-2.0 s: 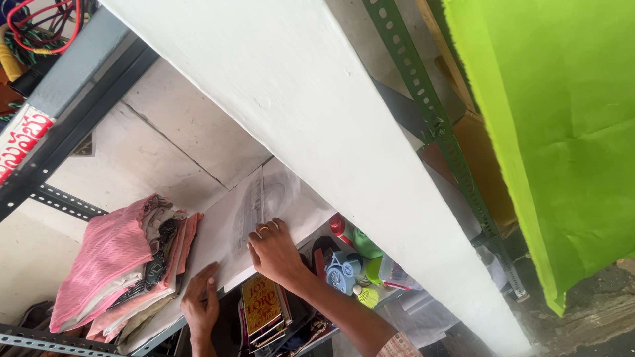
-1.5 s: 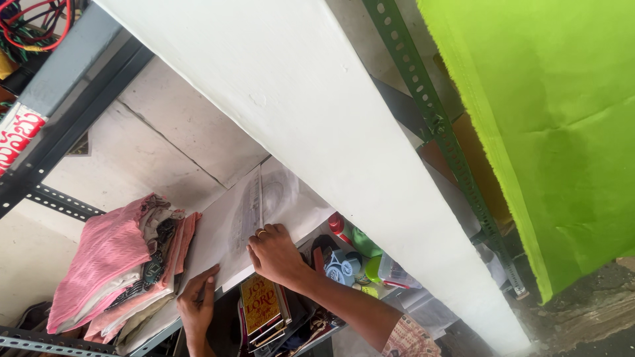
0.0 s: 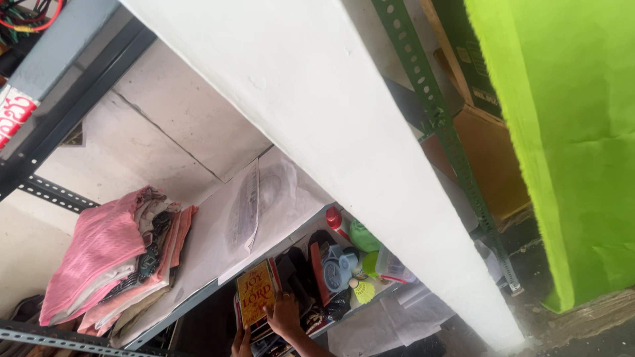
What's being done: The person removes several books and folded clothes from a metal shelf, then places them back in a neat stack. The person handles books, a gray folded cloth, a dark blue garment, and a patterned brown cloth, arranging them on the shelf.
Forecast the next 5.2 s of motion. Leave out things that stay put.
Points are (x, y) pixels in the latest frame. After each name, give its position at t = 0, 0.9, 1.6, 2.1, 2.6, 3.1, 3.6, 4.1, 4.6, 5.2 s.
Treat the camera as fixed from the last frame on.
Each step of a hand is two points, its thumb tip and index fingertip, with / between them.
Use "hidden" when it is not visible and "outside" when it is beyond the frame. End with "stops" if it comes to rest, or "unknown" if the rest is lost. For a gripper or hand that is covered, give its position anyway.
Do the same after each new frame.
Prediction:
yellow 'Joy of the Lord' book bundle: (256, 293) (259, 292) (266, 291) (271, 292) (262, 286) (265, 305) (245, 331) (170, 306) (216, 204) (232, 208)
left hand: (252, 308)/(243, 312) (250, 310)/(248, 307) (248, 315)/(243, 309) (253, 305)/(248, 298) (239, 313)/(244, 302) (231, 334)/(235, 316) (219, 349)/(221, 329) (163, 313)/(163, 290) (205, 207)/(210, 207) (225, 214)/(228, 205)
right hand: (261, 305)/(277, 291) (265, 289)/(278, 302) (275, 286)/(284, 286) (284, 287)/(289, 283) (281, 283)/(279, 277) (286, 301)/(286, 299) (270, 328)/(271, 329) (202, 297)/(203, 262) (226, 186)/(230, 179) (245, 183)/(247, 179)

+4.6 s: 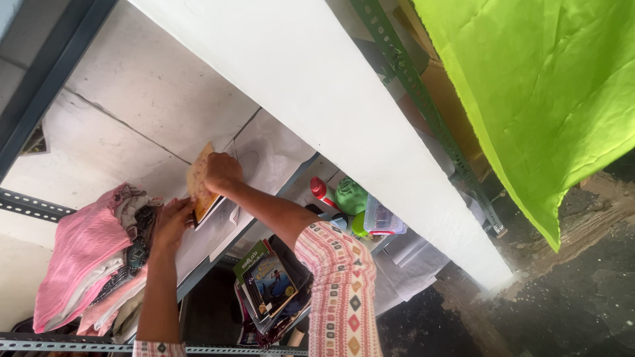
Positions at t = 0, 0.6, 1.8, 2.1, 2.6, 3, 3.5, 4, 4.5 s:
yellow 'Joy of the Lord' book bundle: (202, 183) (217, 185) (230, 179) stops
blue picture-cover book: (269, 283) (269, 283) (269, 283) (269, 283) (262, 279) (265, 276) (264, 276) (225, 297) (193, 316)
left hand: (195, 199)/(200, 200) (216, 203)/(217, 195) (200, 212)/(189, 196) (175, 278)/(168, 273) (255, 296)/(246, 289) (266, 290)/(258, 285) (264, 294)/(261, 286) (227, 322)/(218, 311) (158, 340)/(161, 334)
right hand: (211, 174)/(214, 168) (229, 170)/(231, 166) (213, 165)/(215, 162) (152, 252)/(154, 247) (273, 282)/(277, 263) (274, 283)/(287, 269) (277, 275)/(283, 266) (245, 302)/(244, 291) (216, 302)/(222, 298)

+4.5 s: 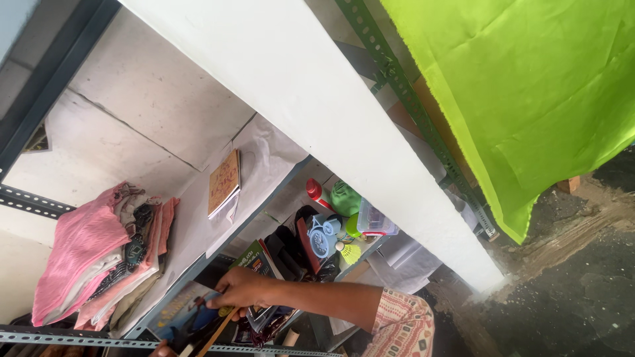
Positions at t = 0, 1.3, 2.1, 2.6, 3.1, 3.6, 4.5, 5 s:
blue picture-cover book: (189, 317) (215, 186) (218, 185) stops
dark gray book with orange label: (262, 305) (262, 305) (262, 305) (262, 305) (262, 305) (260, 293) (258, 290) (207, 331)
left hand: (152, 341)/(155, 335) (214, 215)/(203, 199) (212, 215)/(207, 201) (144, 264)/(135, 253) (212, 316)/(211, 309) (268, 308)/(241, 299) (274, 315)/(240, 299) (243, 331)/(200, 327)
right hand: (212, 303)/(218, 300) (223, 183)/(225, 179) (227, 186)/(226, 183) (165, 201)/(162, 197) (238, 305)/(237, 303) (262, 294)/(277, 277) (267, 281)/(267, 272) (231, 321)/(226, 310)

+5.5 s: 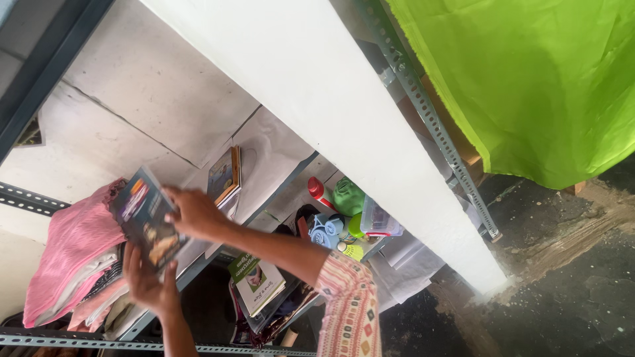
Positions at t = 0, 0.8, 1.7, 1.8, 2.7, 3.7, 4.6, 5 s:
dark gray book with orange label: (151, 220) (211, 185) (218, 177) stops
green and white book: (256, 281) (256, 281) (256, 281) (256, 281) (253, 271) (260, 269) (235, 303) (202, 329)
left hand: (171, 259)/(139, 249) (208, 217)/(200, 203) (158, 257)/(146, 249) (156, 285)/(149, 280) (262, 293)/(239, 287) (257, 286)/(242, 284) (229, 320)/(215, 311) (193, 339)/(175, 324)
right hand: (171, 220)/(164, 194) (222, 174)/(222, 173) (169, 196)/(171, 192) (159, 240)/(158, 238) (268, 272)/(277, 264) (277, 265)/(287, 254) (256, 298)/(252, 286) (233, 327)/(225, 308)

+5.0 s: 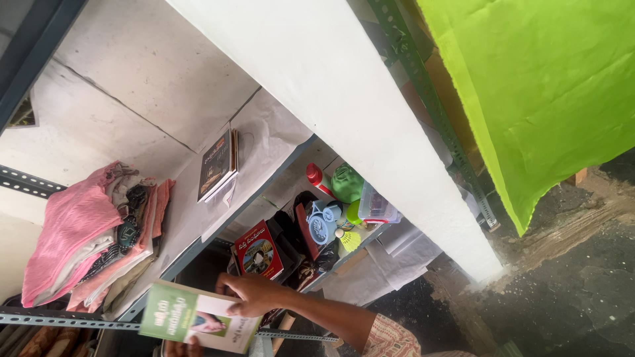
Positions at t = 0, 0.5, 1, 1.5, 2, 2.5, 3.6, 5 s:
green and white book: (200, 317) (153, 216) (203, 168) (209, 165) (205, 166) (195, 178) (177, 193) (177, 193)
left hand: (192, 325)/(173, 311) (157, 263)/(139, 242) (177, 202)/(179, 192) (187, 198)/(187, 189) (186, 192)/(184, 181) (179, 199)/(175, 191) (208, 284)/(210, 278) (253, 289)/(238, 282)
right hand: (232, 314)/(224, 296) (182, 217)/(181, 195) (199, 167)/(209, 158) (213, 168)/(223, 156) (206, 169)/(217, 154) (198, 185)/(201, 162) (216, 288)/(221, 285) (267, 260)/(269, 251)

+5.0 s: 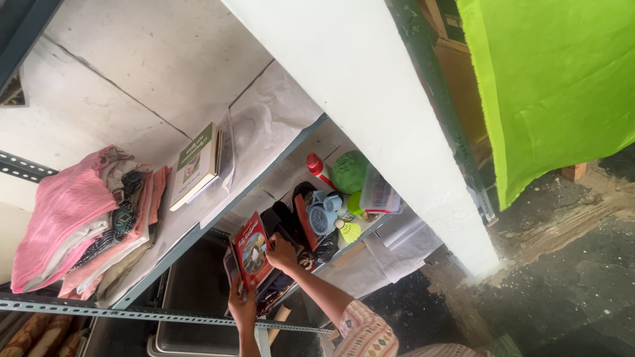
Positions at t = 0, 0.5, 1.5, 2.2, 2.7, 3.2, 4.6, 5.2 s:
red book with portrait: (254, 250) (224, 307) (161, 166) (183, 168) (182, 168) (189, 168) stops
black book with yellow lettering: hidden (250, 249) (250, 249) (250, 249) (250, 249) (250, 249) (224, 279) (142, 239)
left hand: (254, 279)/(238, 272) (232, 309)/(220, 295) (145, 187)/(144, 176) (169, 185)/(164, 177) (163, 182)/(160, 176) (171, 272)/(170, 266) (228, 283)/(224, 271) (139, 269)/(110, 258)
right hand: (268, 250)/(270, 242) (260, 300)/(251, 291) (177, 166)/(178, 156) (195, 165)/(192, 159) (189, 162)/(188, 157) (174, 295)/(169, 282) (257, 277)/(249, 269) (178, 245)/(170, 209)

